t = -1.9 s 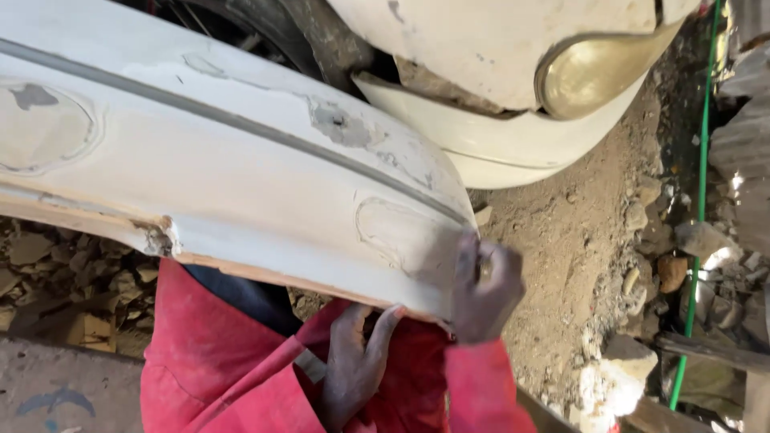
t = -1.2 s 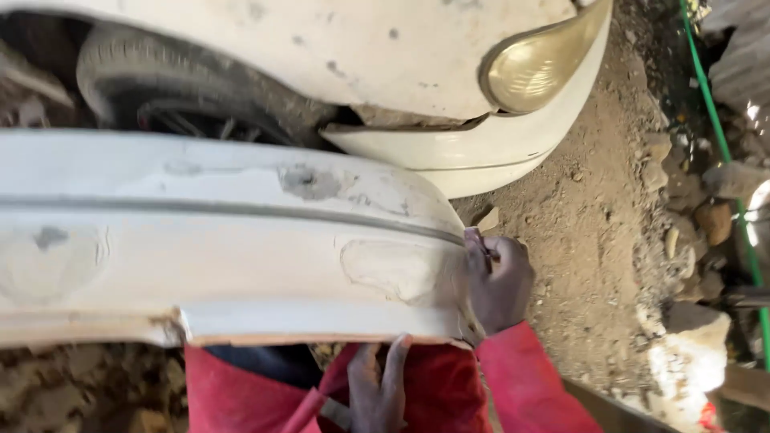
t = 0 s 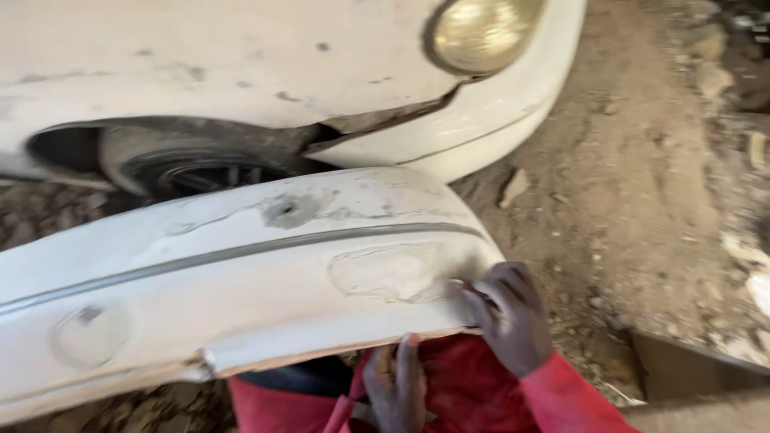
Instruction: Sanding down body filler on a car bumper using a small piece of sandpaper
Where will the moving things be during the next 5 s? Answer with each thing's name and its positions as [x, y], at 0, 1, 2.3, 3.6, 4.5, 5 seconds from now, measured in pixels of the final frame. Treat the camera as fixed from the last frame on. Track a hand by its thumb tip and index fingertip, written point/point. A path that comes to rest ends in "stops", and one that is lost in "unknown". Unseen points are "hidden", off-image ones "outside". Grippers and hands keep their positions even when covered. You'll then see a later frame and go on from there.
small folded piece of purple sandpaper: [464, 287] [461, 268] [467, 288] [469, 287] [490, 280] [468, 278]
right hand: [466, 281]/[476, 285] [458, 270]/[471, 273] [460, 283]/[473, 287] [470, 286]/[481, 288] [486, 283]/[492, 279] [462, 277]/[473, 280]

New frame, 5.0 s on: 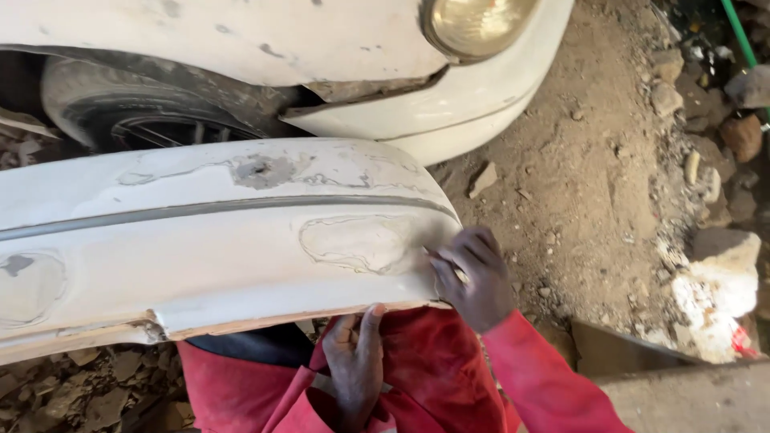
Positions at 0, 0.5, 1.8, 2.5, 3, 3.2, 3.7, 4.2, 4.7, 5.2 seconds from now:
small folded piece of purple sandpaper: [434, 255] [426, 242] [499, 319] [506, 325] [507, 322] [520, 331] [537, 327] [481, 282] [432, 270] [397, 274]
left hand: [375, 307]/[379, 336] [377, 306]/[375, 344] [449, 333]/[448, 280] [443, 331]/[451, 285] [462, 321]/[465, 293] [478, 351]/[478, 313] [456, 317]/[442, 269] [377, 340]/[381, 335] [367, 308]/[372, 304] [370, 308]/[373, 306]
right hand: [428, 253]/[439, 257] [424, 250]/[436, 247] [495, 326]/[497, 315] [504, 329]/[505, 318] [507, 326]/[509, 315] [516, 332]/[523, 322] [535, 322]/[545, 317] [480, 288]/[485, 279] [430, 272]/[434, 264] [412, 271]/[403, 265]

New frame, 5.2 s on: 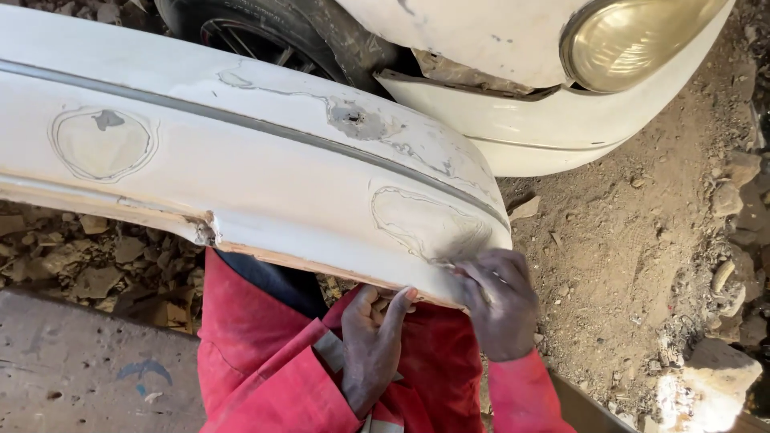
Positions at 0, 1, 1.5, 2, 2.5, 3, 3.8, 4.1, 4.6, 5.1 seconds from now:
small folded piece of purple sandpaper: [450, 267] [422, 259] [424, 258] [408, 251] [412, 252] [464, 270] [449, 271] [424, 260] [432, 263] [510, 301]
left hand: [412, 289]/[412, 287] [410, 288]/[408, 293] [409, 288]/[411, 281] [409, 285]/[414, 291] [406, 285]/[412, 289] [408, 283]/[413, 290] [411, 286]/[417, 291] [408, 286]/[416, 291] [409, 284]/[415, 289] [449, 331]/[435, 294]
right hand: [465, 269]/[460, 261] [435, 262]/[435, 253] [430, 260]/[429, 252] [416, 253]/[413, 249] [422, 258]/[416, 247] [465, 276]/[472, 268] [453, 272]/[452, 263] [431, 262]/[429, 254] [441, 264]/[438, 256] [504, 305]/[511, 296]

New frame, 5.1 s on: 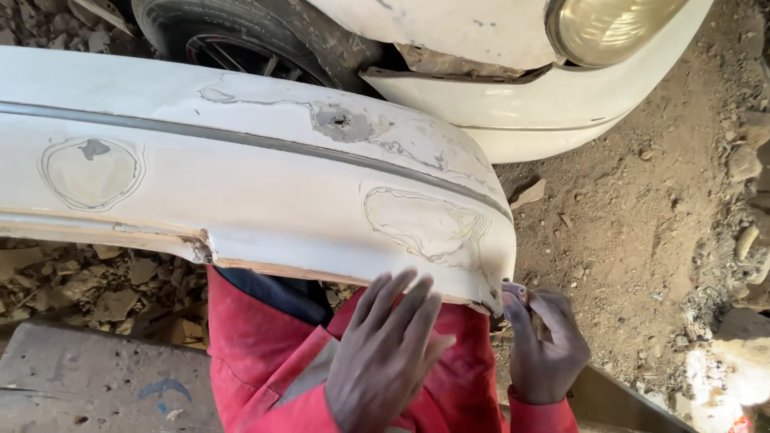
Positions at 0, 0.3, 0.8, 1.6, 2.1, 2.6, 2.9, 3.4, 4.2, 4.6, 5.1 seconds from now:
small folded piece of purple sandpaper: [514, 295] [530, 307] [540, 311] [553, 313] [573, 325] [563, 313] [567, 314] [569, 320] [570, 318] [556, 313] [549, 314]
left hand: [451, 333]/[433, 296] [489, 352]/[480, 295] [464, 335]/[456, 279] [499, 339]/[503, 298] [492, 334]/[496, 295] [509, 330]/[511, 306] [515, 338]/[511, 326] [490, 286]/[496, 252] [502, 318]/[504, 275] [429, 271]/[389, 198] [416, 276]/[378, 211]
right hand: [508, 300]/[514, 289] [525, 309]/[534, 302] [525, 315]/[521, 308] [551, 311]/[559, 301] [572, 316]/[574, 311] [562, 308]/[569, 301] [569, 310]/[582, 302] [567, 315]/[582, 305] [570, 312]/[575, 304] [556, 308]/[562, 303] [545, 309]/[558, 301]

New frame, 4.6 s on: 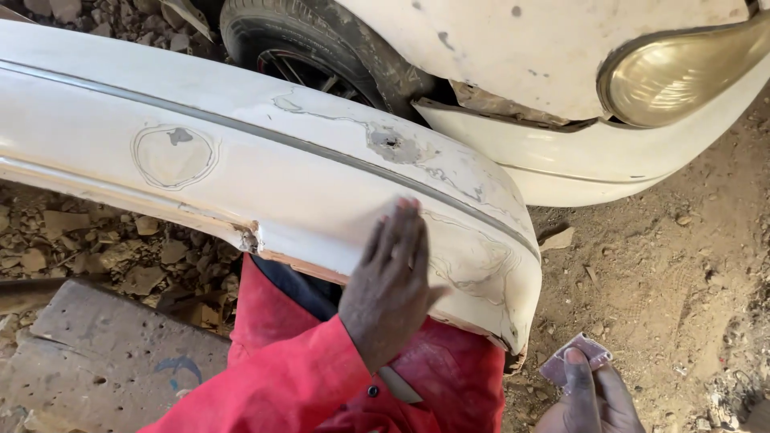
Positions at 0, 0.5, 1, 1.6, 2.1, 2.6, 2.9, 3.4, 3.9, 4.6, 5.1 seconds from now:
small folded piece of purple sandpaper: [575, 360] [568, 360] [560, 359] [588, 349] [431, 275] [406, 264] [394, 245] [399, 254] [396, 238] [392, 238] [399, 208]
left hand: [455, 295]/[429, 219] [442, 297]/[417, 230] [446, 306]/[419, 235] [473, 370]/[459, 342] [380, 284]/[373, 270] [383, 285]/[374, 273] [382, 285]/[375, 277] stops
right hand: [576, 355]/[583, 351] [564, 354]/[578, 348] [560, 350]/[554, 343] [581, 339]/[565, 361] [434, 275]/[431, 267] [407, 261]/[410, 253] [396, 245]/[396, 241] [402, 252]/[409, 253] [398, 236]/[403, 237] [390, 232]/[401, 235] [392, 206]/[405, 210]

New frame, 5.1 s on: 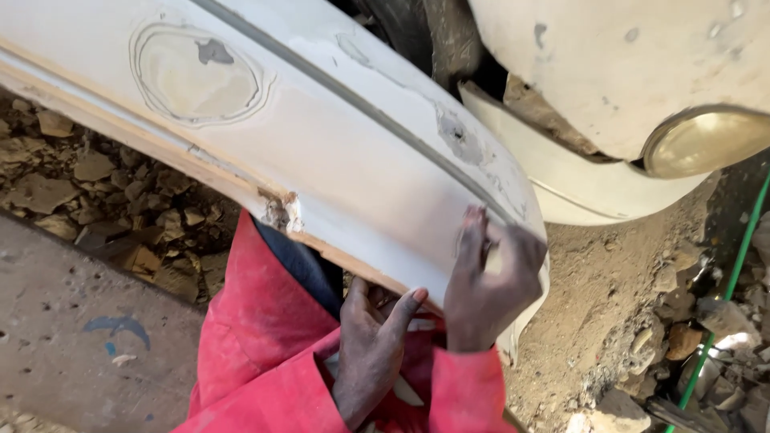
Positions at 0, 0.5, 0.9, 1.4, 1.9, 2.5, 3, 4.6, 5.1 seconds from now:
small folded piece of purple sandpaper: [476, 219] [462, 232] [458, 240] [479, 215] [473, 225] [483, 207] [458, 239] [508, 378] [509, 375]
left hand: [422, 287]/[402, 277] [419, 286]/[400, 271] [421, 288]/[401, 267] [419, 286]/[399, 265] [415, 286]/[400, 269] [411, 285]/[399, 273] [411, 285]/[399, 278] [496, 339]/[498, 267] [522, 373]/[542, 305]
right hand: [473, 217]/[478, 221] [462, 228]/[467, 235] [462, 236]/[466, 241] [478, 212]/[482, 208] [473, 225]/[470, 236] [484, 210]/[485, 214] [461, 247]/[464, 246] [490, 385]/[483, 370] [505, 378]/[506, 363]

